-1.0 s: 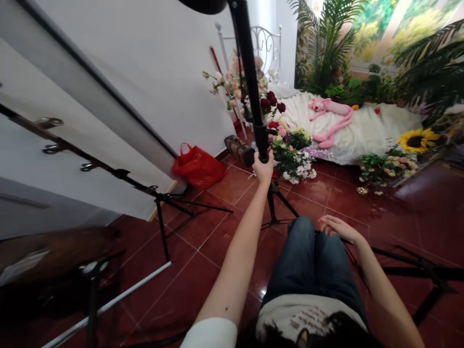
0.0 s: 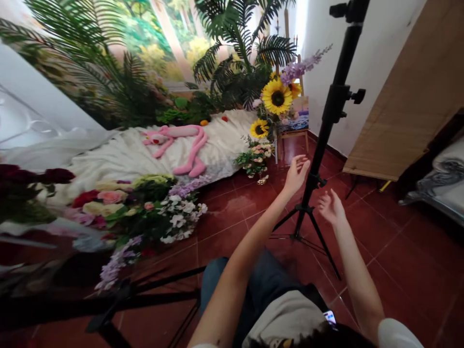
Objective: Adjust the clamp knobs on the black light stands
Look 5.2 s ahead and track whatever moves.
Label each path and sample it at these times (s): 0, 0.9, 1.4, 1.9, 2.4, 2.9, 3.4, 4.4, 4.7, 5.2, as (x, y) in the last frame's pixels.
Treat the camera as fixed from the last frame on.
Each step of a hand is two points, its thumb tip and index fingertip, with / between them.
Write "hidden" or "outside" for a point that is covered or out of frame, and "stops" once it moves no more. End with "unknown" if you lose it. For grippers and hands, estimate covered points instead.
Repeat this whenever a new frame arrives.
left hand: (307, 162)/(306, 161) (318, 156)/(321, 168) (319, 156)/(321, 168) (319, 157)/(321, 168) (320, 157)/(321, 169) (318, 157)/(321, 169) (319, 157)/(321, 169) (328, 163)/(320, 163) (326, 164)/(320, 162) (321, 167)/(320, 162)
right hand: (329, 187)/(324, 196) (326, 181)/(332, 186) (320, 177)/(320, 189) (322, 188)/(323, 183) (323, 182)/(326, 183) (322, 183)/(327, 183) (339, 99)/(352, 88) (311, 139)/(318, 132) (312, 135)/(318, 129) (316, 139)/(323, 132)

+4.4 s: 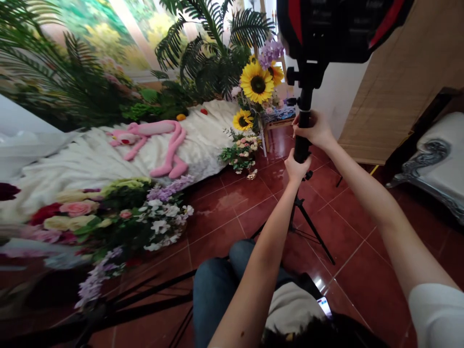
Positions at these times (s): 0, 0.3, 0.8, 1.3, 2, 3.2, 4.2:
right hand: (289, 127)/(296, 119) (291, 122)/(297, 115) (295, 126)/(302, 118) (309, 171)/(315, 169) (303, 179)/(310, 185) (305, 174)/(309, 183) (308, 175)/(316, 177)

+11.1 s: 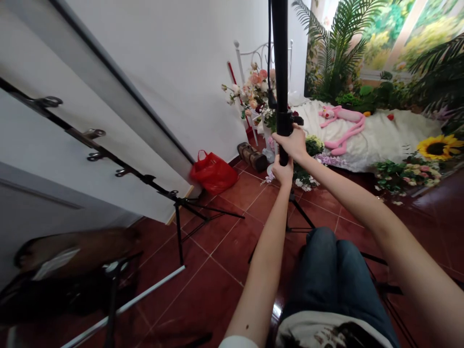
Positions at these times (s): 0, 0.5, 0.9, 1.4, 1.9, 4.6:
right hand: (273, 133)/(280, 132) (267, 84)/(274, 83) (265, 81)/(276, 78) (297, 158)/(292, 160) (295, 153)/(291, 158) unknown

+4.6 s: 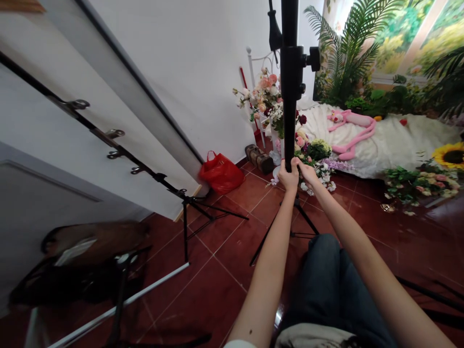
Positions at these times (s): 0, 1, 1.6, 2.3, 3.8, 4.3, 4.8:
black light stand with round lamp head: (289, 148) (292, 149) (395, 242) stops
black light stand with red-trimmed panel light: (442, 309) (442, 309) (442, 309) outside outside outside outside
left hand: (294, 158)/(293, 163) (294, 161)/(290, 162) (349, 203)/(337, 190) outside outside outside outside

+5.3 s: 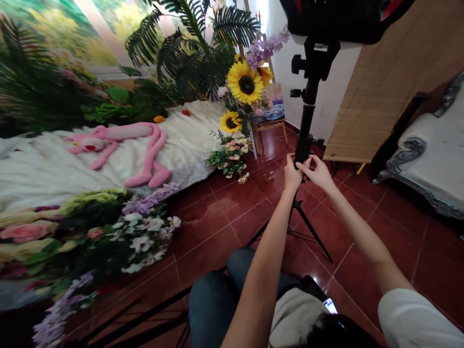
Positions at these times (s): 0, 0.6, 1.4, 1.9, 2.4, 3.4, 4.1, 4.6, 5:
right hand: (297, 164)/(303, 158) (297, 144)/(298, 138) (305, 97)/(303, 95) (311, 182)/(307, 179) (310, 186)/(310, 175) (307, 179)/(312, 183) (309, 174)/(309, 181) stops

